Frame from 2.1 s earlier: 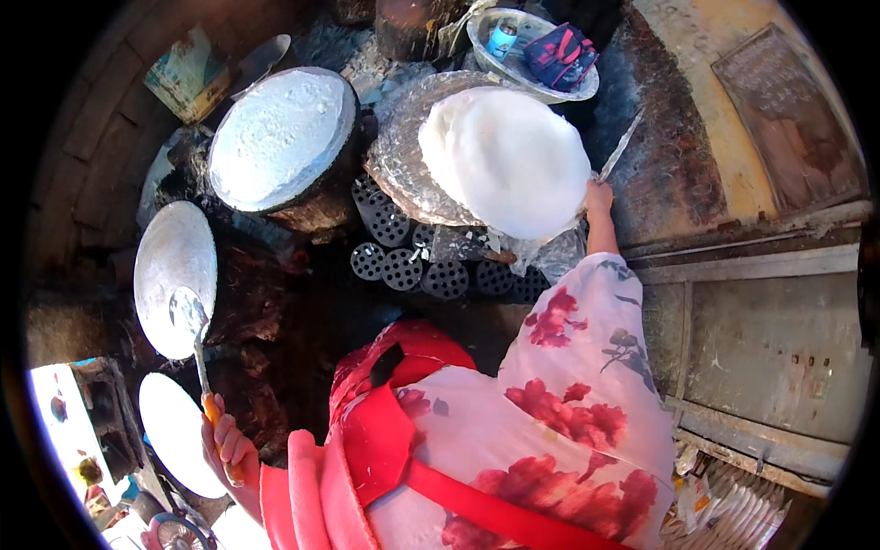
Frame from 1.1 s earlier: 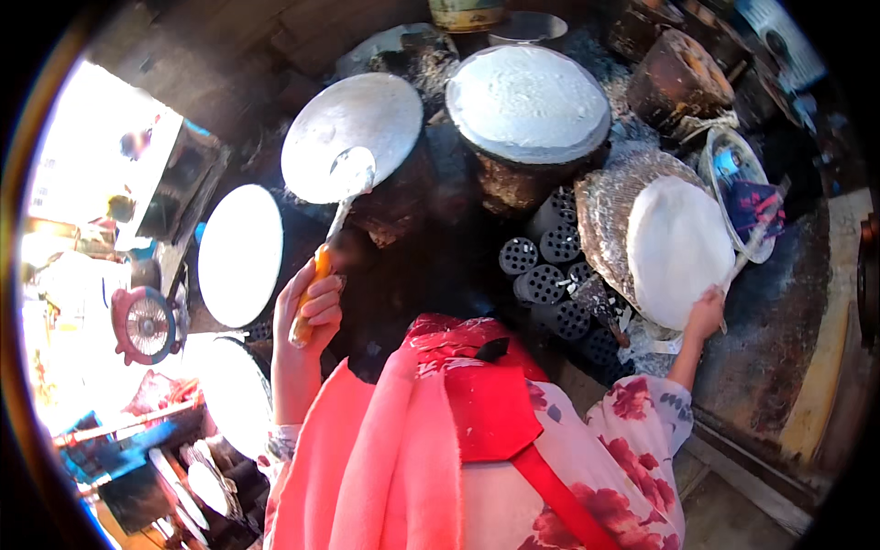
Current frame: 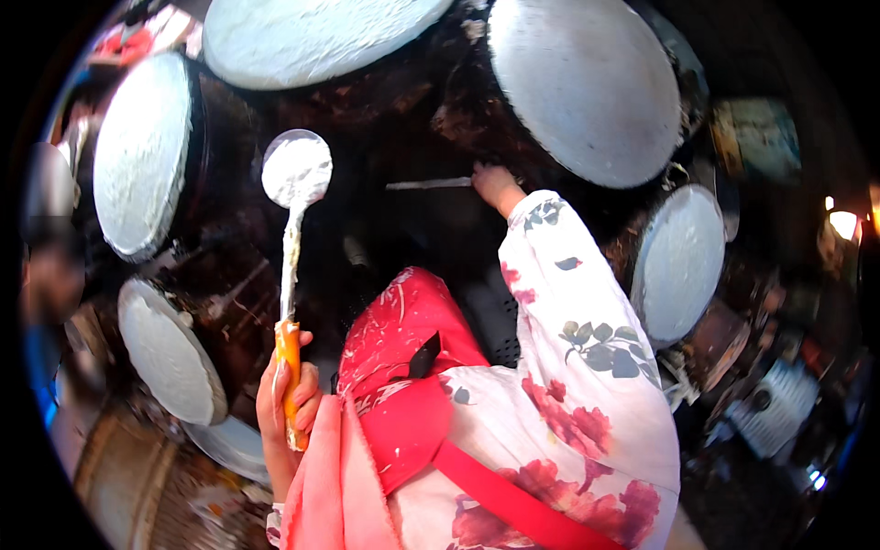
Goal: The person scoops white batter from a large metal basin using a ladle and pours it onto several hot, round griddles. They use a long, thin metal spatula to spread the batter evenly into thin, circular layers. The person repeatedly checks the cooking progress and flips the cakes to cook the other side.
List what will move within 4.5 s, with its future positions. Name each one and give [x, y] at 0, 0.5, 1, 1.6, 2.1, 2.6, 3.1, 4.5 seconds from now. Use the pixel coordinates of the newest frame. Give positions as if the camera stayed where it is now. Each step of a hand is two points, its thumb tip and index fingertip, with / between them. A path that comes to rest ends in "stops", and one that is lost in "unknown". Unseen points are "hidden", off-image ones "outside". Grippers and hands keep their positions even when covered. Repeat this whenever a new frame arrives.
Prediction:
metal ladle with orange handle: [289, 282] [296, 301] [295, 308] [310, 294] [308, 290] [294, 307] [287, 330] [277, 353]
long thin metal spatula: [440, 183] [473, 173] [461, 174] [502, 233] [505, 238] [408, 191] [361, 156] [374, 167]
left hand: [281, 360]/[303, 334] [300, 376]/[317, 351] [299, 381]/[316, 357] [307, 369]/[322, 342] [305, 364]/[319, 337] [293, 376]/[313, 352] [296, 393]/[314, 369] [297, 403]/[308, 378]
right hand: [484, 181]/[484, 179] [503, 176]/[504, 177] [499, 181]/[499, 180] [541, 243]/[541, 240] [544, 247]/[547, 245] [467, 200]/[461, 195] [392, 128]/[386, 121] [407, 140]/[405, 136]

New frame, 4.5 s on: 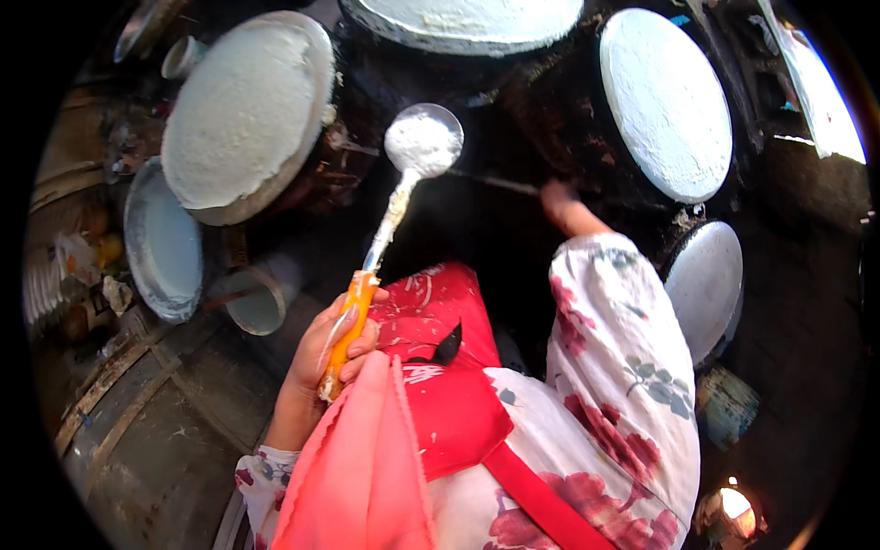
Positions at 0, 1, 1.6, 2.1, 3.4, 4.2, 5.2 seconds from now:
metal ladle with orange handle: [378, 247] [350, 164] [710, 391] [695, 324] [707, 214] [688, 215] [670, 217]
long thin metal spatula: [506, 184] [508, 231] [645, 373] [657, 360] [707, 287] [688, 298] [645, 331]
left hand: [350, 307]/[379, 295] [323, 237]/[339, 218] [696, 384]/[680, 389] [672, 321]/[685, 311] [676, 226]/[685, 204] [659, 240]/[656, 223] [614, 229]/[637, 209]
right hand: [547, 195]/[547, 191] [499, 296]/[500, 303] [590, 379]/[590, 372] [625, 359]/[625, 355] [665, 329]/[664, 325] [672, 341]/[670, 337] [606, 358]/[599, 357]

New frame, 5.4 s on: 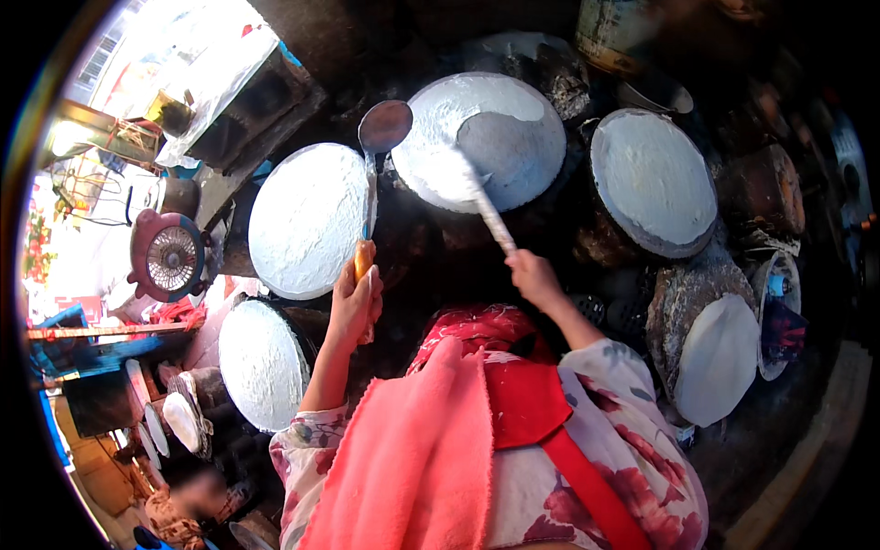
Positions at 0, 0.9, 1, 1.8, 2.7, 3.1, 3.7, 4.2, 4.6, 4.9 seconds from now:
metal ladle with orange handle: [369, 220] [394, 207] [396, 204] [407, 207] [403, 210] [407, 207] [395, 212] [399, 209] [395, 214] [383, 216]
long thin metal spatula: [488, 210] [498, 234] [508, 229] [522, 114] [525, 151] [499, 151] [529, 121] [489, 188] [482, 174] [427, 188]
left hand: [375, 269]/[376, 251] [395, 243]/[403, 241] [395, 241]/[403, 240] [405, 249]/[412, 246] [401, 239]/[413, 242] [406, 238]/[413, 243] [399, 243]/[404, 245] [406, 237]/[408, 242] [403, 239]/[408, 242] [385, 244]/[402, 237]
right hand: [512, 260]/[514, 266] [544, 281]/[547, 286] [554, 272]/[554, 280] [540, 163]/[539, 169] [541, 202]/[541, 203] [532, 204]/[532, 204] [547, 177]/[545, 179] [514, 248]/[519, 249] [498, 231]/[505, 234] [450, 244]/[458, 249]

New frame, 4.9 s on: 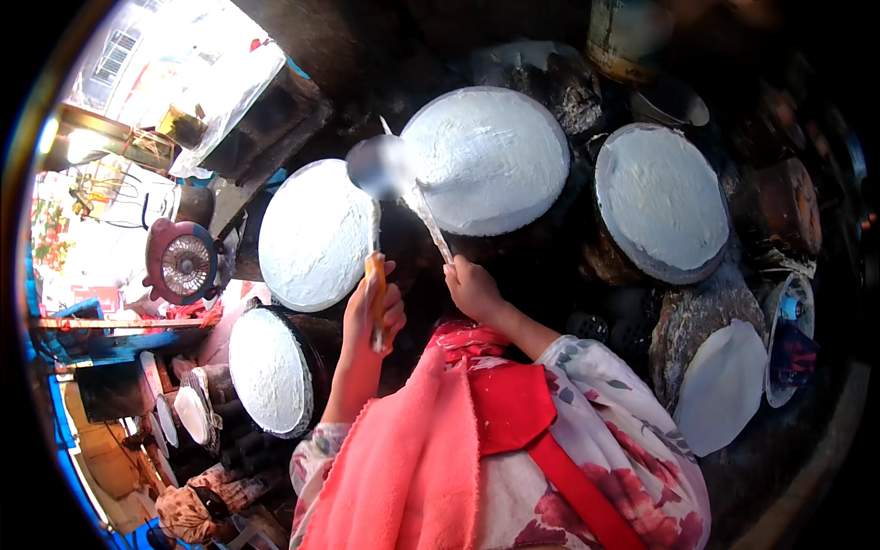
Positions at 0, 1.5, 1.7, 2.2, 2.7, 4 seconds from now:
metal ladle with orange handle: [375, 241] [370, 277] [373, 271] [374, 275] [352, 310] [342, 394]
long thin metal spatula: [424, 209] [524, 136] [474, 177] [471, 162] [478, 159] [514, 236]
left hand: [376, 268]/[395, 260] [370, 315]/[389, 296] [371, 310]/[390, 292] [374, 315]/[394, 298] [360, 345]/[377, 330] [351, 429]/[363, 409]
right hand: [446, 266]/[455, 270] [535, 179]/[541, 191] [514, 207]/[517, 219] [515, 205]/[518, 209] [516, 183]/[518, 183] [535, 274]/[533, 287]

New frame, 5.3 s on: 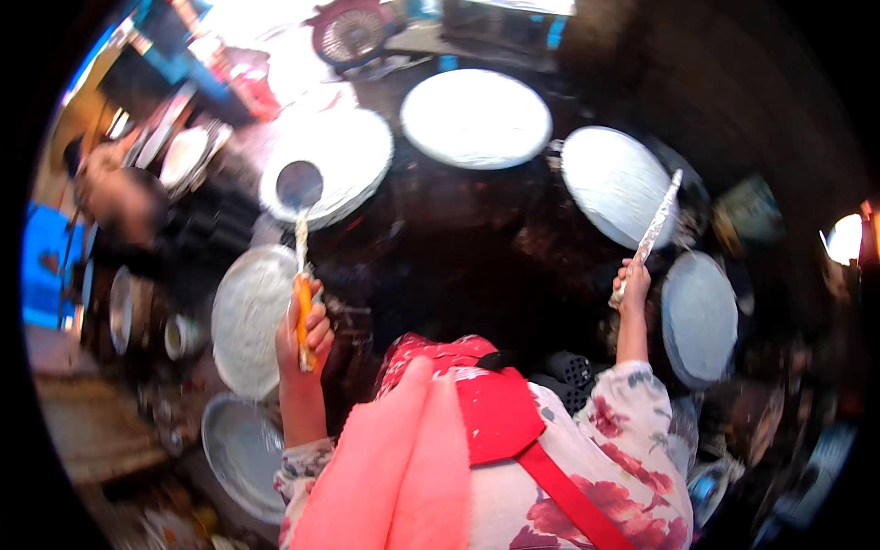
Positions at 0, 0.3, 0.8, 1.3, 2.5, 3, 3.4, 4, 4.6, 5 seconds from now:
metal ladle with orange handle: [301, 258] [232, 331] [275, 500] [269, 517] [503, 296] [485, 309] [333, 388] [282, 486] [282, 453] [291, 478]
long thin metal spatula: [649, 238] [647, 224] [273, 389] [185, 338] outside [710, 436] [462, 303] [309, 405] [336, 418] [314, 418]
thin round pancake with browned underside: [253, 320] [253, 320] [253, 320] [235, 324] [636, 488] [639, 488] hidden hidden hidden hidden
left hand: [288, 297]/[313, 283] [239, 362]/[255, 344] [283, 510]/[285, 494] [276, 527]/[276, 512] [463, 315]/[482, 320] [458, 333]/[478, 334] [340, 422]/[352, 408] [302, 506]/[305, 493] [299, 469]/[294, 468] [300, 490]/[303, 486]
right hand: [633, 257]/[621, 260] [623, 227]/[619, 230] [328, 344]/[325, 340] [266, 328]/[270, 320] [625, 536]/[623, 536] [651, 464]/[644, 468] [505, 360]/[514, 359] [370, 409]/[380, 394] [391, 433]/[397, 423] [367, 431]/[378, 425]

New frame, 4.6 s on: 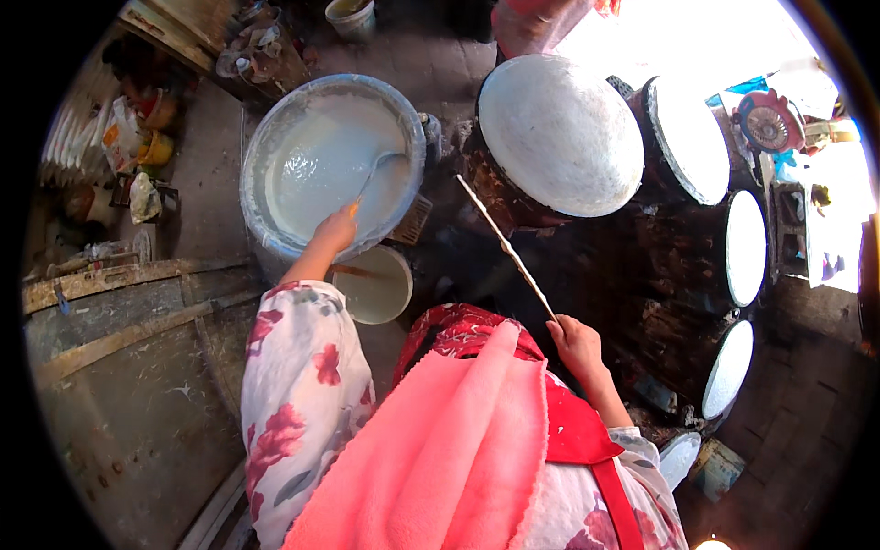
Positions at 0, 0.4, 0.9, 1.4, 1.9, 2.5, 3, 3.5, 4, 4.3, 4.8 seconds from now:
metal ladle with orange handle: [363, 192] [382, 232] [259, 211] [284, 222] [394, 73] [603, 152] [562, 111] [509, 111] [486, 134] [461, 160] [452, 183]
long thin metal spatula: [510, 252] [495, 226] [481, 170] [509, 181] [570, 154] [625, 193] [606, 164] [606, 130] [600, 120] [605, 106] [566, 117]
left hand: [358, 224]/[351, 215] [369, 251]/[386, 254] [258, 281]/[289, 275] [319, 242]/[326, 247] [370, 121]/[411, 122] [594, 189]/[590, 159] [553, 150]/[546, 117] [512, 155]/[495, 123] [491, 185]/[470, 156] [472, 215]/[450, 185] [467, 245]/[445, 218]
right hand: [551, 323]/[556, 320] [537, 298]/[539, 302] [531, 240]/[538, 251] [552, 243]/[553, 256] [584, 221]/[574, 229] [611, 244]/[604, 247] [603, 214]/[598, 215] [617, 188]/[613, 190] [615, 177]/[612, 177] [621, 165]/[617, 164] [612, 167]/[610, 168]

